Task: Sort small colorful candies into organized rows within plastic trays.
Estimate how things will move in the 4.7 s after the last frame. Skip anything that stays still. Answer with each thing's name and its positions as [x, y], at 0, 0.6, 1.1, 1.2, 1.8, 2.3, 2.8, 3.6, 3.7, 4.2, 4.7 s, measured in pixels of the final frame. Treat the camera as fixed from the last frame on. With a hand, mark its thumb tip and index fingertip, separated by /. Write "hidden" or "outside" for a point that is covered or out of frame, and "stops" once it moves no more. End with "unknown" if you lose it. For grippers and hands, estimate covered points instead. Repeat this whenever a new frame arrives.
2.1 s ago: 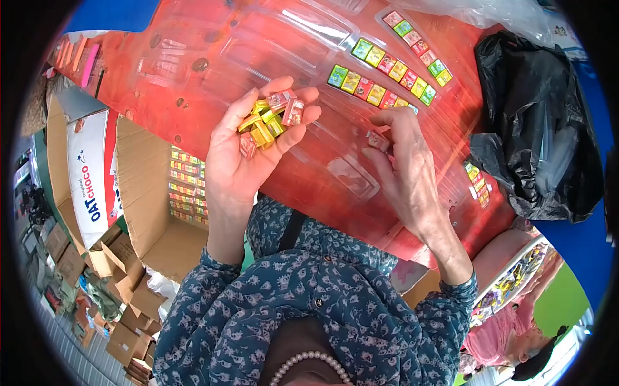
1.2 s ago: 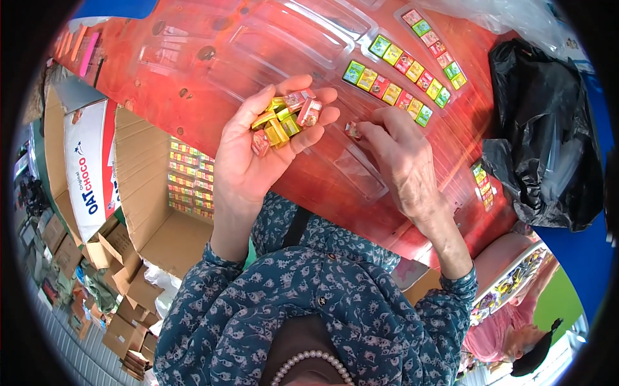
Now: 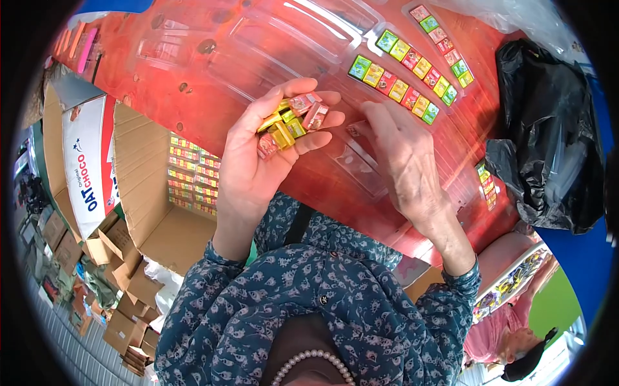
handful of wrapped candies: [290, 123] [296, 125] [299, 125] [297, 127] [284, 121] [279, 119] [290, 88] outside outside outside outside
pink wrapped candy: [354, 130] [352, 130] [349, 133] [350, 135] [356, 114] stops
large clear plastic bag of candies: [513, 14] [513, 14] [513, 14] [513, 14] [513, 14] [513, 14] [513, 14] hidden hidden outside outside
clear plastic tray: [350, 162] [344, 163] [341, 162] [341, 164] [347, 157] [352, 138] [363, 139] stops
left hand: [265, 92]/[310, 80] [275, 93]/[315, 84] [277, 93]/[318, 84] [277, 99]/[316, 85] [243, 87]/[299, 72] [247, 85]/[298, 72] [280, 41]/[316, 44] outside outside outside outside
right hand: [373, 140]/[376, 134] [369, 138]/[365, 125] [357, 148]/[364, 131] [355, 151]/[363, 133] [340, 192]/[338, 171] [353, 165]/[355, 146] unknown

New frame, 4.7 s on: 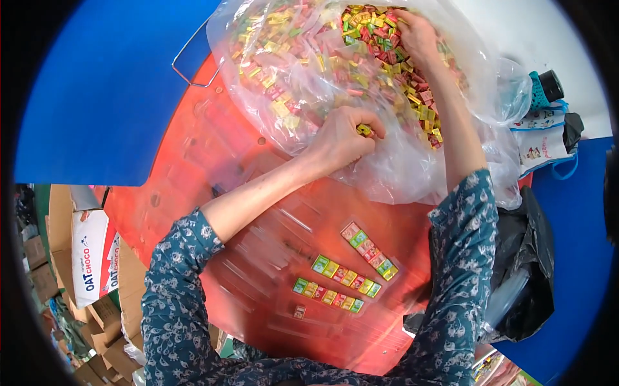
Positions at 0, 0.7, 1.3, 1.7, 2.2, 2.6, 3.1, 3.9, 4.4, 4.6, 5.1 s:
handful of wrapped candies: [365, 130] [357, 122] [334, 153] [352, 235] [338, 287] [295, 310] [243, 330] [268, 337] [265, 333] [252, 329] [252, 327]
red wrapped candy: hidden hidden hidden hidden [361, 313] [367, 324] [319, 304] [312, 314] [307, 321] [307, 321] hidden
yellow wrapped candy: hidden hidden hidden hidden hidden hidden hidden [280, 335] [328, 319] [330, 309] [310, 310]
large clear plastic bag of candies: [360, 92] [358, 83] [442, 168] stops
left hand: [363, 142]/[372, 135] [368, 136]/[374, 129] [320, 121]/[358, 124] [337, 205]/[372, 203] [323, 259]/[360, 265] [274, 289]/[314, 297] [221, 311]/[251, 313] [255, 315]/[283, 319] [247, 313]/[281, 313] [232, 310]/[265, 309] [231, 308]/[264, 306]
right hand: [390, 19]/[388, 9] [399, 43]/[390, 34] [337, 174]/[333, 141] [385, 238]/[369, 206] [369, 326]/[370, 321] [369, 334]/[373, 325] [324, 314]/[326, 310] [290, 348]/[284, 342] [330, 334]/[328, 328] [337, 319]/[335, 311] [324, 321]/[314, 312]

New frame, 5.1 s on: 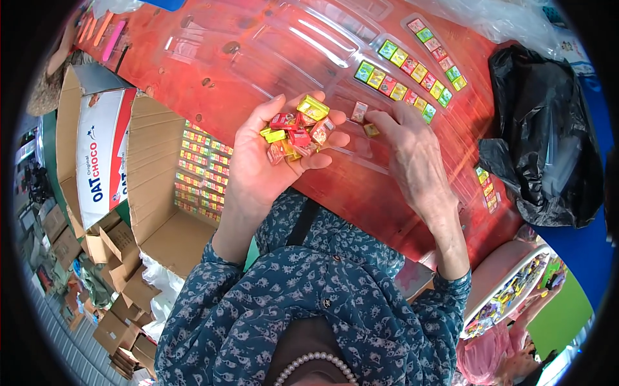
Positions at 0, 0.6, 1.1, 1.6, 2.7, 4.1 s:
handful of wrapped candies: [296, 130] [293, 128] [298, 127] [310, 131] [313, 131] [308, 125]
red wrapped candy: hidden hidden [387, 125] [381, 121] [372, 118] [372, 118]
yellow wrapped candy: [371, 129] [374, 118] [377, 120] [370, 117] [360, 112] [360, 112]
left hand: [272, 97]/[319, 95] [269, 97]/[314, 92] [276, 94]/[321, 92] [287, 97]/[333, 96] [292, 96]/[338, 94] [288, 90]/[335, 87]
right hand: [391, 141]/[380, 122] [386, 123]/[384, 114] [397, 129]/[401, 121] [390, 129]/[393, 115] [397, 124]/[400, 119] [404, 134]/[404, 125]

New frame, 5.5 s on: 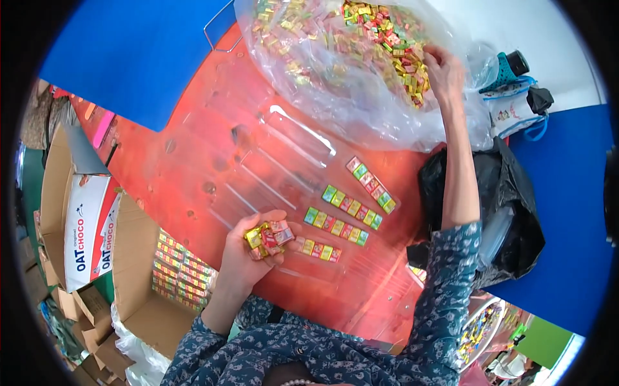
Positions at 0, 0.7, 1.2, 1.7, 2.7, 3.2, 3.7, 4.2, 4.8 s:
handful of wrapped candies: [268, 238] [298, 102] [323, 81] [319, 85] [321, 87] [321, 85] [350, 138] [326, 220] [296, 250]
green wrapped candy: hidden hidden hidden hidden hidden [405, 47] [370, 134] [347, 240] [357, 262]
green wrapped candy: hidden hidden hidden hidden hidden hidden [362, 123] [341, 200] [303, 240]
red wrapped candy: hidden hidden hidden hidden hidden hidden [384, 107] [360, 214] [382, 252]
large clear plastic bag of candies: [363, 63] [352, 63] [361, 60] [360, 65] [428, 150] stops
left hand: [252, 210]/[281, 210] [308, 82]/[317, 83] [334, 69]/[337, 70] [330, 74]/[336, 73] [329, 76]/[335, 74] [331, 70]/[336, 70] [350, 107]/[372, 115] [327, 191]/[348, 194] [290, 228]/[312, 224]
right hand: [425, 52]/[424, 48] [340, 35]/[338, 23] [402, 48]/[405, 26] [408, 48]/[405, 47] [391, 46]/[391, 40] [401, 43]/[401, 43] [368, 112]/[366, 118] [351, 225]/[353, 212] [362, 255]/[363, 249]

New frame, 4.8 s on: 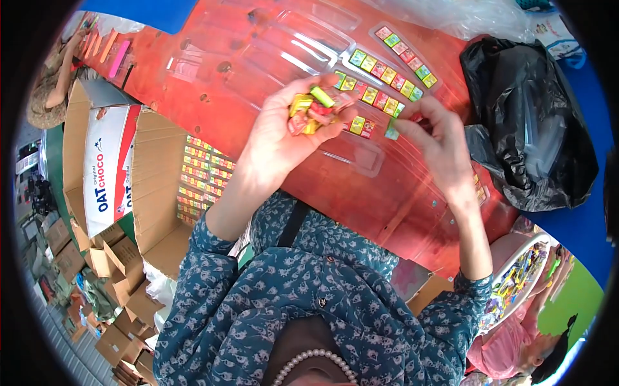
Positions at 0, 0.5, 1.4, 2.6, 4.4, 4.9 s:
handful of wrapped candies: [313, 111] [281, 139] [278, 150] [291, 176] [298, 160] [298, 165]
green wrapped candy: [393, 129] [377, 135] hidden [372, 130] stops
green wrapped candy: [322, 96] [282, 129] [280, 145] [295, 167] [289, 128] [289, 128]
red wrapped candy: [424, 124] [404, 120] [367, 114] hidden hidden hidden
left hand: [304, 78]/[332, 79] [266, 110]/[292, 107] [264, 122]/[294, 118] [281, 150]/[314, 145] [288, 139]/[323, 127] [280, 135]/[317, 130]
right hand: [398, 125]/[400, 121] [384, 131]/[390, 127] [369, 114]/[360, 110] [323, 178]/[321, 165] [302, 185]/[285, 167] [334, 137]/[330, 125]

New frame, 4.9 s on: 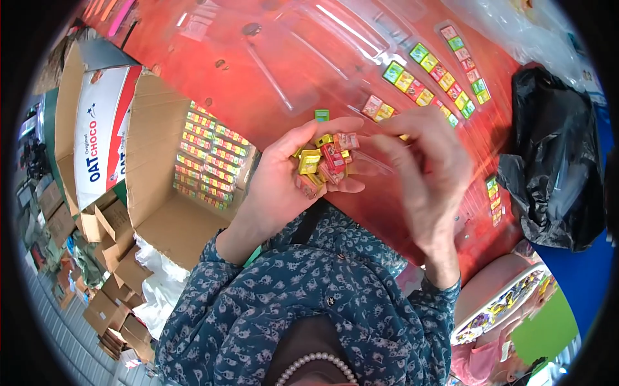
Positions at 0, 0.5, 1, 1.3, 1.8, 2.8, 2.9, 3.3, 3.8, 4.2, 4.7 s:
handful of wrapped candies: [324, 161] [268, 157] [265, 152] [276, 155] [301, 158] [302, 156] [301, 156] [297, 158] [352, 217] [359, 221] [317, 186]
green wrapped candy: [322, 116] [322, 116] [350, 105] [368, 98] [370, 114] [366, 103] stops
yellow wrapped candy: hidden hidden hidden hidden hidden hidden hidden hidden [351, 184] [359, 192] [356, 132]
left hand: [306, 121]/[351, 122] [245, 124]/[292, 113] [242, 119]/[289, 108] [255, 119]/[302, 110] [282, 121]/[327, 117] [287, 121]/[331, 117] [285, 120]/[329, 116] [280, 120]/[327, 118] [374, 198]/[387, 212] [386, 208]/[388, 220] [322, 156]/[349, 163]
right hand: [381, 145]/[381, 131] [358, 129]/[367, 120] [335, 142]/[333, 130] [379, 101]/[380, 95] [381, 103]/[382, 94] [367, 111]/[377, 97] [377, 107]/[387, 97] [458, 119]/[459, 114] [376, 182]/[372, 172] [375, 189]/[374, 182] [367, 133]/[376, 130]

